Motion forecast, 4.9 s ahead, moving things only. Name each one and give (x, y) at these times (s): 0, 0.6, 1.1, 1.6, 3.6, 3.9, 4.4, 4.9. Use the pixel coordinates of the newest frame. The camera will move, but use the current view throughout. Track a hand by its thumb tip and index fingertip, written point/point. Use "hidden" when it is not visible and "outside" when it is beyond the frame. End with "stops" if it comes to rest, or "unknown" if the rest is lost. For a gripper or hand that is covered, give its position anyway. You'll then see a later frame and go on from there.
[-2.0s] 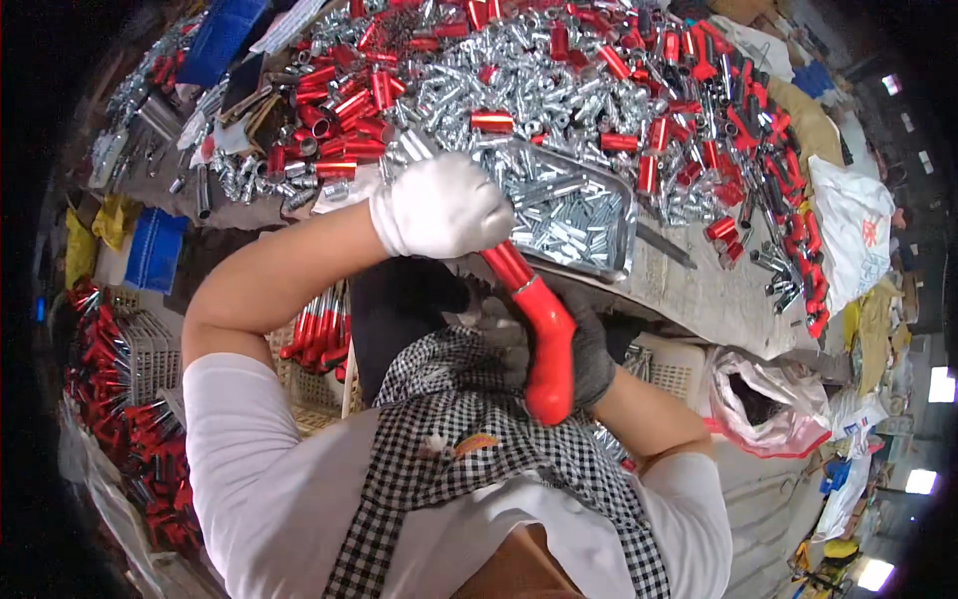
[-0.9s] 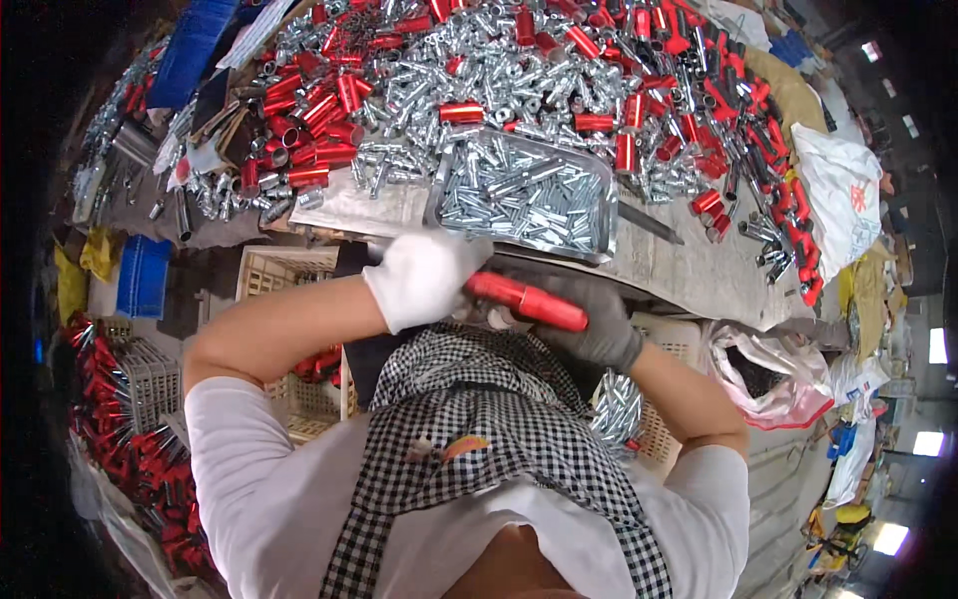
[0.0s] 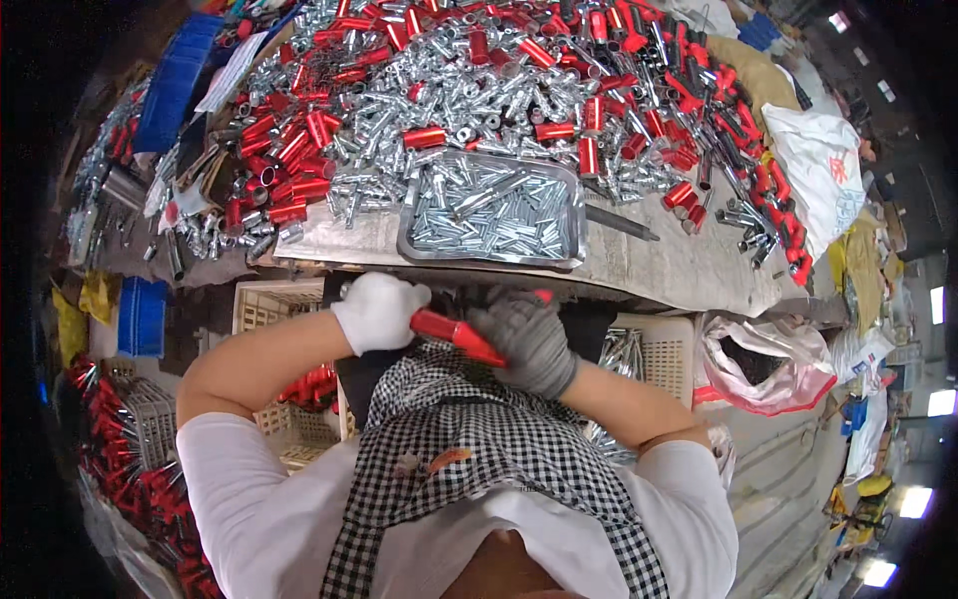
red-handled grease gun: (437, 325) (370, 267) (388, 337) (399, 318) (436, 320) (440, 320) (447, 324) (435, 327)
silver nozzle tip: hidden hidden hidden (430, 292) (484, 296) (488, 300) (485, 315) (474, 319)
left hand: (413, 324)/(412, 311) (358, 193)/(396, 203) (424, 306)/(439, 296) (444, 307)/(463, 264) (461, 339)/(446, 317) (463, 339)/(455, 314) (467, 347)/(456, 320) (448, 362)/(470, 318)
right hand: (488, 348)/(474, 317) (438, 335)/(418, 277) (521, 132)/(528, 128) (448, 292)/(439, 276) (461, 267)/(452, 212) (476, 307)/(458, 255) (483, 336)/(453, 285) (440, 358)/(421, 322)

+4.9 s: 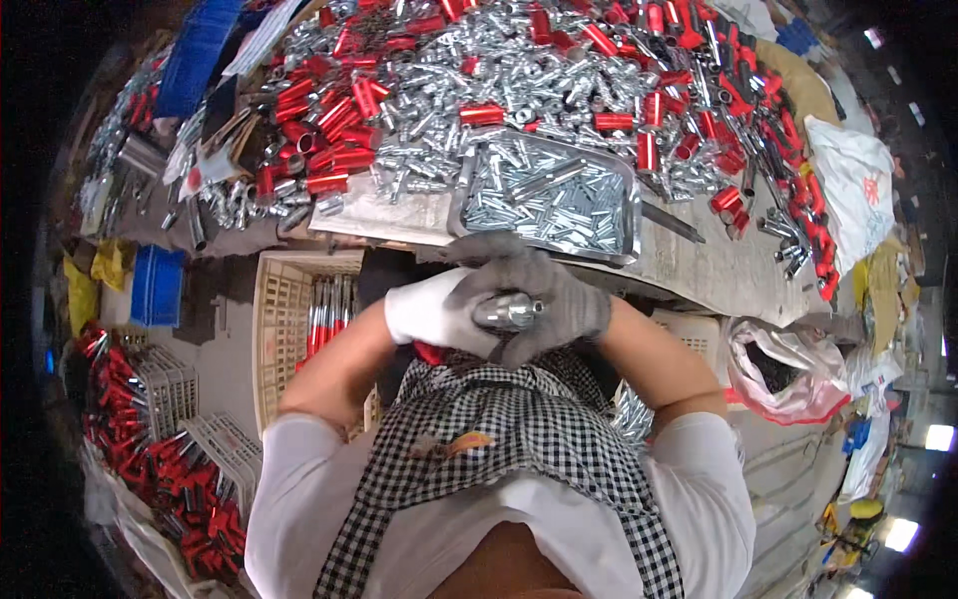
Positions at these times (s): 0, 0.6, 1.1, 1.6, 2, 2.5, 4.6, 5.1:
red-handled grease gun: (488, 316) (474, 293) (495, 333) (470, 301) (549, 335) (550, 349) (486, 308) (332, 357)
silver nozzle tip: (530, 310) (516, 275) (523, 323) (289, 269) hidden hidden (389, 277) hidden
left hand: (495, 352)/(520, 307) (494, 289)/(494, 264) (528, 308)/(538, 282) (407, 309)/(422, 309) (539, 299)/(552, 305) (535, 315)/(548, 320) (377, 255)/(398, 262) (356, 339)/(357, 326)
right hand: (496, 351)/(481, 312) (453, 282)/(465, 265) (476, 350)/(451, 307) (576, 318)/(517, 299) (558, 323)/(551, 327) (539, 327)/(540, 314) (557, 327)/(521, 320) (422, 338)/(410, 343)

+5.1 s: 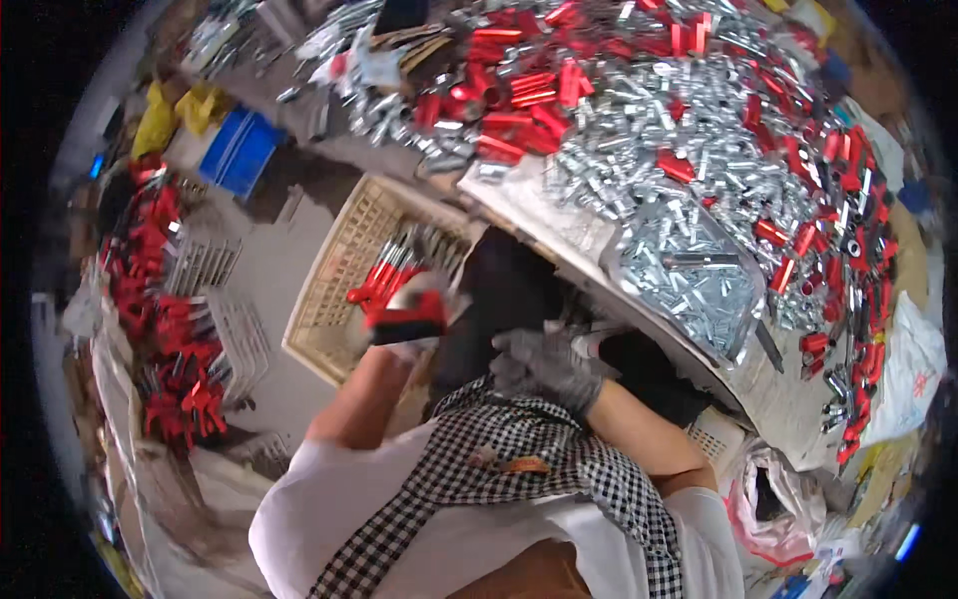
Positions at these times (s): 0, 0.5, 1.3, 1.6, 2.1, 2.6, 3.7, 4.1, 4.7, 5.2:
red-handled grease gun: (407, 314) (371, 280) hidden hidden hidden hidden hidden hidden hidden hidden
slim silver plunger tube: hidden hidden hidden hidden (722, 317) (692, 311) (734, 319) (702, 324) (661, 356) (682, 334)
left hand: (440, 309)/(446, 295) (372, 292)/(371, 288) (667, 322)/(678, 309) (689, 340)/(698, 326) (744, 312)/(743, 293) (713, 303)/(715, 273) (699, 76)/(694, 54) (717, 165)/(712, 168) (673, 390)/(673, 373) (580, 95)/(591, 82)
right hand: (517, 345)/(498, 342) (601, 368)/(600, 351) (789, 327)/(789, 323) (791, 277)/(800, 280) (696, 361)/(705, 325) (668, 348)/(662, 324) (718, 336)/(725, 315) (691, 350)/(700, 328) (634, 394)/(674, 326) (680, 374)/(673, 346)

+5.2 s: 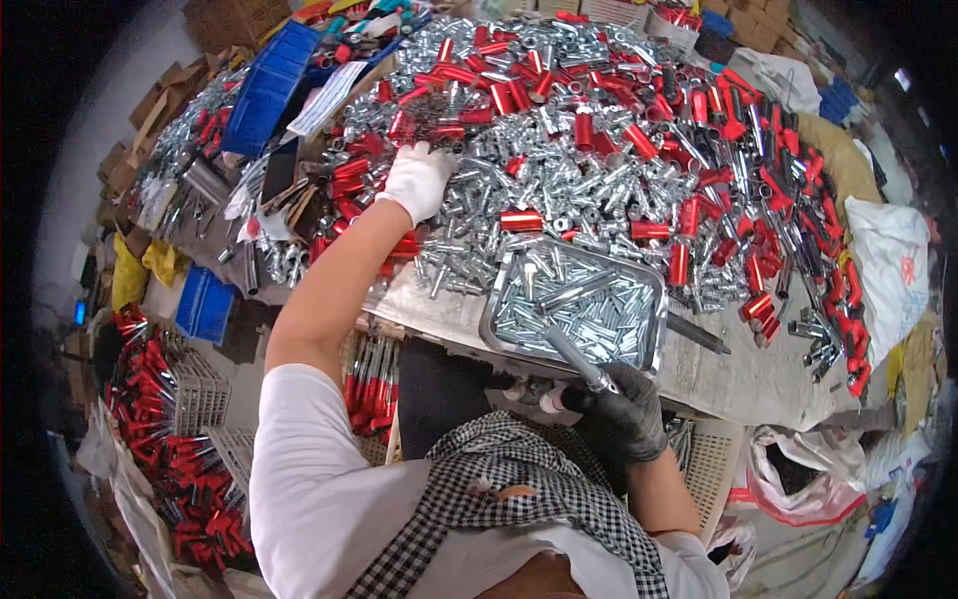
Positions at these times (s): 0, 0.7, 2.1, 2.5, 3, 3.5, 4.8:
slim silver plunger tube: (584, 364) (597, 389) (628, 389) (617, 410) hidden hidden hidden
steel barrel tube: (578, 291) (578, 291) (557, 344) (561, 380) (581, 377) (582, 383) (554, 419)
left hand: (437, 187)/(445, 171) (535, 377)/(558, 348) (523, 318)/(534, 317) (539, 344)/(544, 361) (563, 315)/(558, 308) (571, 337)/(583, 335) (543, 432)/(547, 402)
right hand: (591, 402)/(584, 377) (603, 412)/(613, 381) (622, 408)/(633, 383) (584, 427)/(597, 386) (582, 407)/(592, 376) (582, 413)/(589, 383) (565, 438)/(572, 403)

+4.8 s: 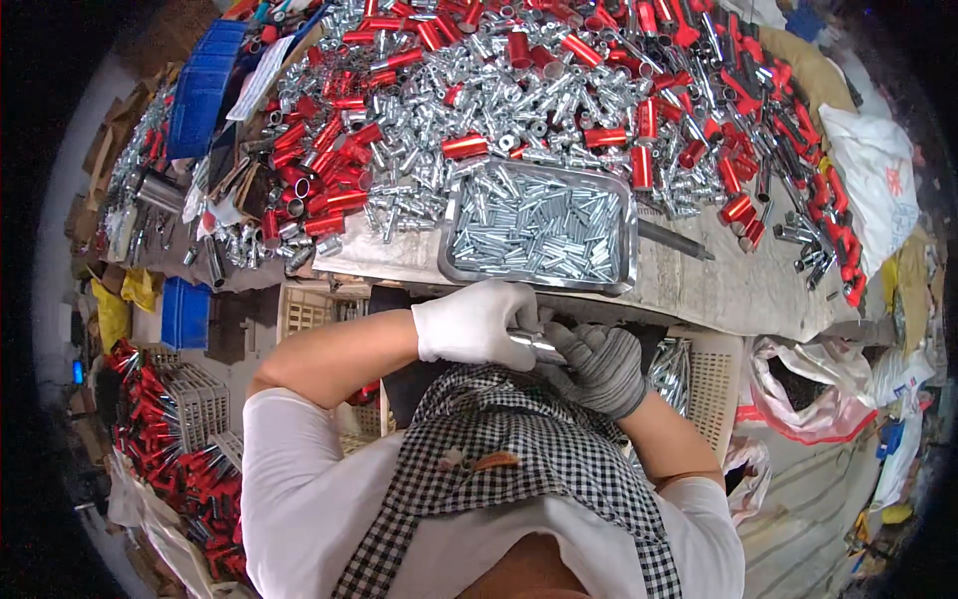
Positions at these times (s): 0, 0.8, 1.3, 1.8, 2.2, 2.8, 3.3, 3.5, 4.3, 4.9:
steel barrel tube: (531, 346) (589, 298) (601, 299) (542, 327) (474, 374) hidden hidden hidden hidden hidden
red metal sleeve: (641, 166) (591, 175) (552, 184) (526, 269) (477, 306) (522, 302) (509, 259) (490, 219) (486, 200) (482, 203)
dark coil spring: hidden hidden hidden hidden (644, 181) (562, 282) (544, 238) (536, 187) (521, 170) (514, 174)
left hand: (520, 361)/(521, 328) (674, 171)/(644, 141) (538, 182)/(555, 152) (520, 267)/(540, 221) (496, 296)/(514, 306) (535, 335)/(518, 323) (513, 267)/(501, 251) (501, 235)/(493, 218) (494, 217)/(482, 209) (496, 213)/(485, 203)
right hand: (547, 365)/(547, 325) (615, 345)/(618, 306) (619, 360)/(598, 323) (552, 355)/(525, 336) (600, 281)/(605, 256) (588, 288)/(574, 265) (542, 283)/(520, 197) (566, 168)/(518, 95) (601, 23)/(607, 7) (595, 16)/outside

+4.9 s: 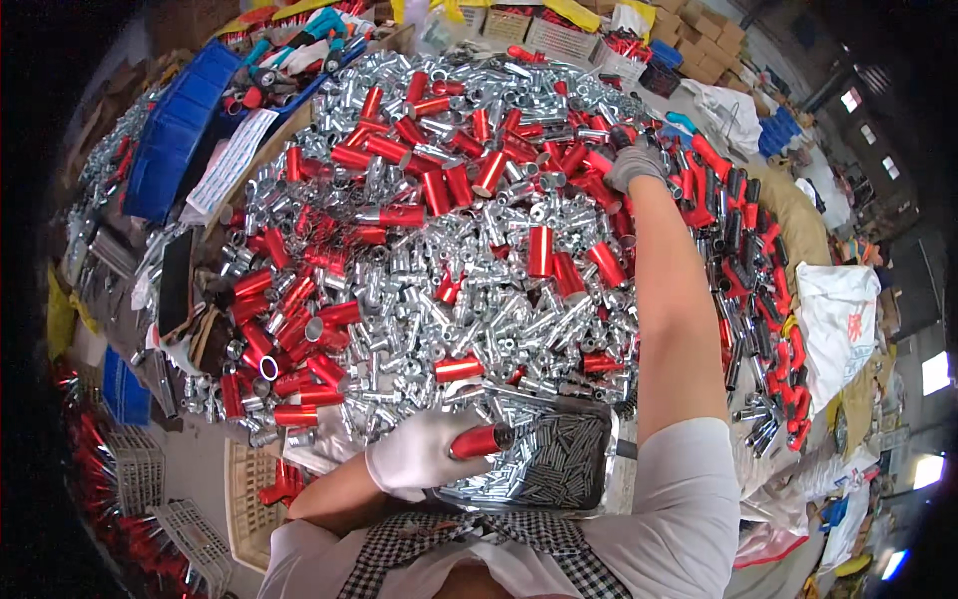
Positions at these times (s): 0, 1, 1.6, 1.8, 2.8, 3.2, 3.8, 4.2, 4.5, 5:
steel barrel tube: hidden hidden hidden hidden hidden hidden hidden hidden (415, 598) (393, 517)
red metal sleeve: (477, 442) (463, 438) (464, 442) (460, 449) (467, 441) (459, 501) (443, 544) (479, 564) outside (491, 548)
dark coil spring: (519, 433) (491, 431) (497, 438) (491, 443) (503, 434) (485, 504) (483, 551) (512, 585) hidden hidden
red and black pistol grip: hidden (528, 382) (551, 409) stops
red and black pistol grip: hidden (563, 432) (590, 442) stops
red and black pistol grip: hidden hidden hidden (680, 176) (685, 286) (659, 357) (610, 539) (561, 582) (569, 572) (540, 574)
left hand: (493, 461)/(481, 446) (481, 465)/(476, 446) (479, 470)/(480, 438) (472, 478)/(470, 440) (483, 467)/(478, 444) (466, 522)/(466, 484) (433, 550)/(428, 540) (450, 570)/(449, 560) outside (454, 533)/(451, 530)
right hand: (617, 176)/(633, 153) (568, 445)/(554, 406) (693, 200)/(724, 188) (659, 189)/(687, 182) (668, 299)/(682, 264) (668, 362)/(664, 339) (618, 546)/(600, 494) (557, 586)/(540, 568) outside (524, 570)/(508, 543)

